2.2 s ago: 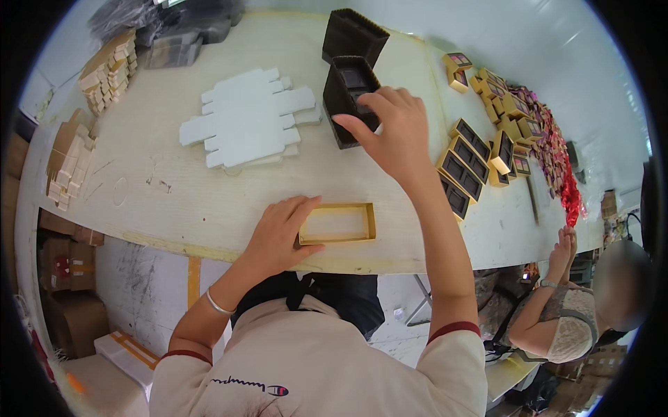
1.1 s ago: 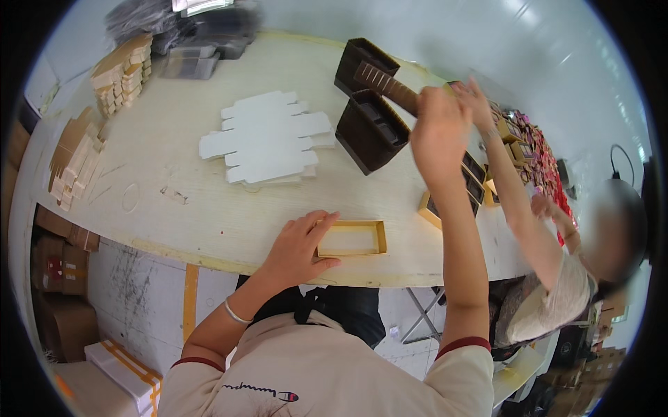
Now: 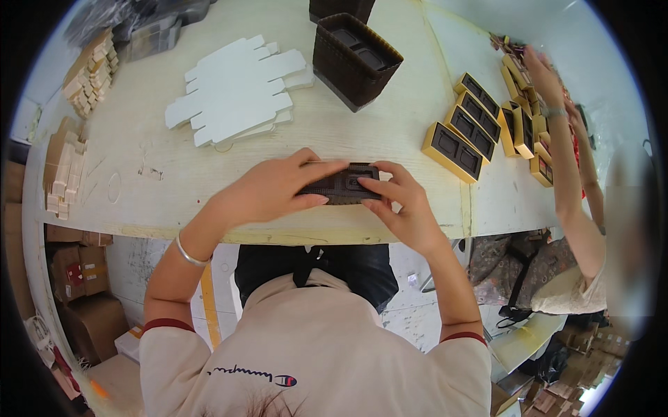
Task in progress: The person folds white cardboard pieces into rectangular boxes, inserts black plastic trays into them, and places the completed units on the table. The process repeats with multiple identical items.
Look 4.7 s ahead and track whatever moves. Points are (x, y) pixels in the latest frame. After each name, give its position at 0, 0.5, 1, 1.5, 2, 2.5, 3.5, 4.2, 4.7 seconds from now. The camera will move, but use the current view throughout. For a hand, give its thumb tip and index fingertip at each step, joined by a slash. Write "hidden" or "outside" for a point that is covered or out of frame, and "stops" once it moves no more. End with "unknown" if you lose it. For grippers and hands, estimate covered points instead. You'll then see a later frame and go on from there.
gold cardboard box: (338, 194) (335, 188) (332, 181) (431, 171) (456, 144) stops
black plastic tray: (338, 183) (336, 179) (333, 177) (434, 167) (460, 140) stops
white and gold folding cardboard box: (236, 90) (236, 90) (236, 90) (236, 90) (232, 89) (318, 200) (337, 189) (330, 207) (333, 206)
left hand: (317, 206)/(338, 168) (316, 198)/(345, 169) (304, 207)/(338, 178) (278, 186)/(280, 139) (228, 138)/(230, 119) (294, 257)/(299, 253) (309, 223)/(311, 206) (316, 187)/(328, 175) (321, 196)/(336, 185)
right hand: (365, 206)/(361, 183) (369, 193)/(363, 178) (363, 208)/(355, 181) (441, 199)/(448, 174) (451, 177)/(466, 152) (341, 261)/(340, 251) (335, 236)/(332, 210) (342, 231)/(342, 217) (335, 222)/(340, 220)

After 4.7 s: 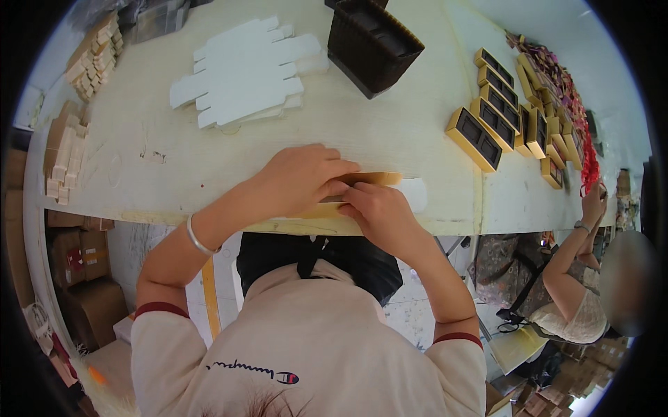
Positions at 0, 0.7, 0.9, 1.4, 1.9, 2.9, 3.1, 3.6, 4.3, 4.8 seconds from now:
white and gold folding cardboard box: (344, 195) (372, 185) (368, 191) (371, 181) (360, 175) (360, 173) (362, 173) (369, 178) (351, 190) (351, 175)
left hand: (332, 184)/(348, 173) (346, 229)/(347, 192) (311, 246)/(333, 215) (350, 230)/(351, 223) (349, 229)/(354, 215) (341, 227)/(342, 219) (341, 224)/(341, 216) (317, 202)/(333, 187) (327, 241)/(334, 217) (342, 224)/(340, 216)
right hand: (345, 211)/(351, 210) (355, 233)/(350, 220) (362, 242)/(367, 231) (360, 229)/(361, 214) (369, 242)/(363, 228) (363, 233)/(361, 228) (363, 233)/(361, 228) (381, 204)/(386, 196) (366, 231)/(370, 224) (352, 226)/(359, 219)

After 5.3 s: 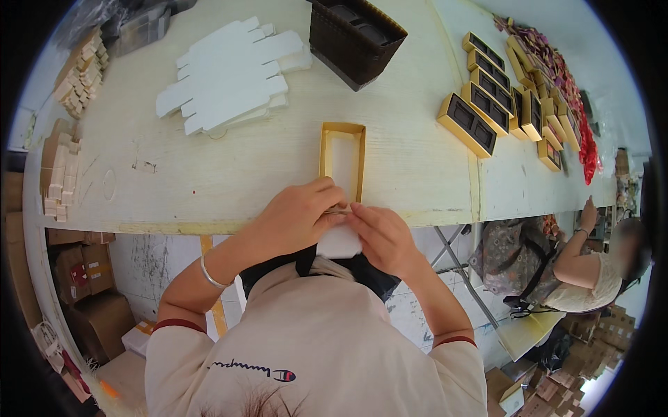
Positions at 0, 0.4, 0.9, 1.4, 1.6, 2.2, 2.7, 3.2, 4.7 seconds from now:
white and gold folding cardboard box: (342, 167) (344, 167) (342, 161) (335, 178) (331, 174) (338, 166) (330, 161) (337, 183) (327, 184)
black plastic tray: (360, 22) (360, 22) (360, 22) (360, 22) (360, 22) (360, 22) outside (389, 171) (325, 175)
left hand: (339, 214)/(340, 205) (333, 194)/(340, 175) (332, 212)/(337, 202) (324, 194)/(343, 165) (315, 153)/(328, 131) (314, 154)/(309, 137) (323, 188)/(314, 132) (322, 194)/(316, 129) (321, 198)/(330, 150)
right hand: (360, 230)/(348, 214) (352, 205)/(356, 195) (352, 215)/(349, 200) (365, 218)/(359, 213) (360, 228)/(360, 211) (368, 152)/(377, 133) (376, 36)/(395, 36) (429, 151)/(419, 157) (338, 194)/(341, 160)

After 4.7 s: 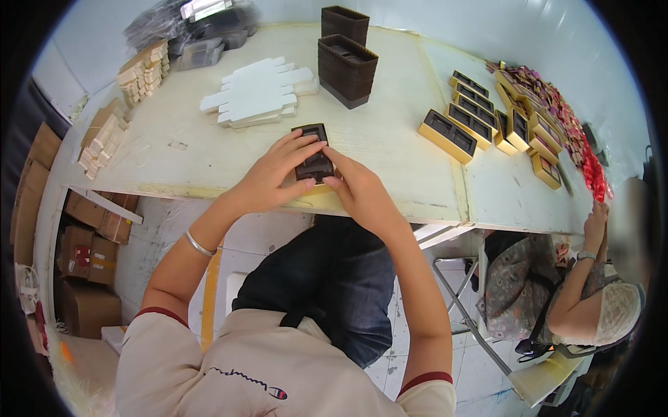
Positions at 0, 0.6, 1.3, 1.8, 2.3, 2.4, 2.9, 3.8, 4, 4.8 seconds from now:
white and gold folding cardboard box: (313, 161) (312, 163) (438, 130) (448, 119) stops
black plastic tray: (312, 152) (310, 157) (440, 124) (449, 113) stops
white and gold folding cardboard box: (256, 90) (256, 90) (256, 90) (256, 90) (267, 84) (263, 86) (277, 87) (316, 180) (319, 178) (320, 192)
left hand: (311, 184)/(322, 144) (308, 205)/(320, 158) (52, 189)/(102, 242) (258, 123)/(259, 94) (234, 106)/(237, 101) (233, 108)/(232, 104) (222, 119)/(228, 114) (294, 222)/(297, 207) (298, 195)/(301, 187) (312, 166)/(326, 155)
right hand: (326, 180)/(329, 150) (317, 206)/(322, 180) (443, 146)/(458, 129) (395, 102)/(397, 89) (400, 103)/(402, 92) (400, 103)/(401, 92) (415, 94)/(423, 81) (328, 224)/(328, 209) (330, 200)/(333, 197) (329, 208)/(336, 198)

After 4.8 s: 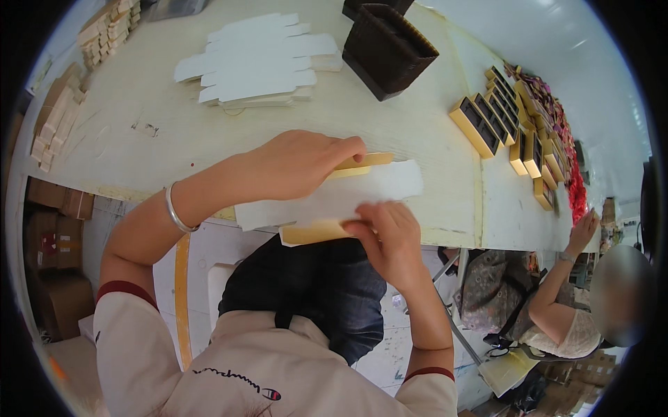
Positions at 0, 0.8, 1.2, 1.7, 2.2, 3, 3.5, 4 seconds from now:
white and gold folding cardboard box: (332, 198) (333, 197) (341, 199) (350, 188) (351, 184) (356, 182) (355, 181) (359, 187)
left hand: (329, 171)/(349, 159) (335, 186)/(341, 181) (325, 190)/(338, 178) (310, 245)/(319, 224) (334, 233)/(331, 224) (341, 198)/(348, 194) (332, 232)/(337, 219) (319, 230)/(319, 225)
right hand: (350, 228)/(361, 219) (337, 217)/(344, 208) (349, 246)/(342, 227) (345, 237)/(355, 233) (349, 250)/(346, 230) (345, 228)/(355, 211) (344, 233)/(346, 218) (341, 238)/(350, 227)

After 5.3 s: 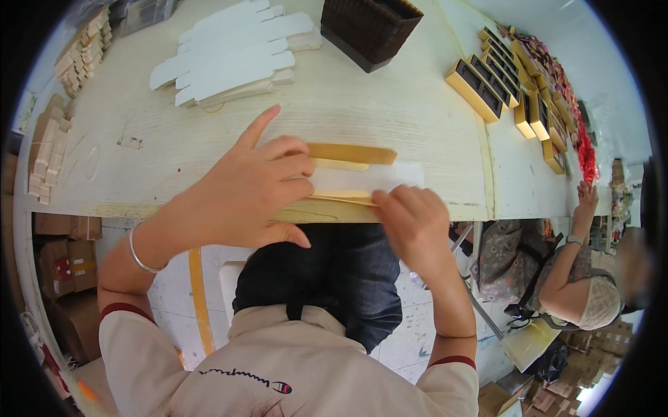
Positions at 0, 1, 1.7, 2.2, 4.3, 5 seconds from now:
white and gold folding cardboard box: (339, 175) (326, 170) (328, 166) (327, 165) (325, 164) (334, 156)
black plastic tray: (383, 5) (383, 5) (383, 5) (383, 5) (383, 5) outside
left hand: (300, 215)/(304, 198) (318, 232)/(318, 214) (327, 220)/(328, 197) (319, 211)/(326, 182) (285, 167)/(311, 116) (302, 184)/(312, 127)
right hand: (373, 213)/(378, 201) (335, 227)/(340, 219) (349, 229)/(347, 215) (339, 209)/(344, 196) (361, 209)/(364, 195) (397, 23)/(425, 22)

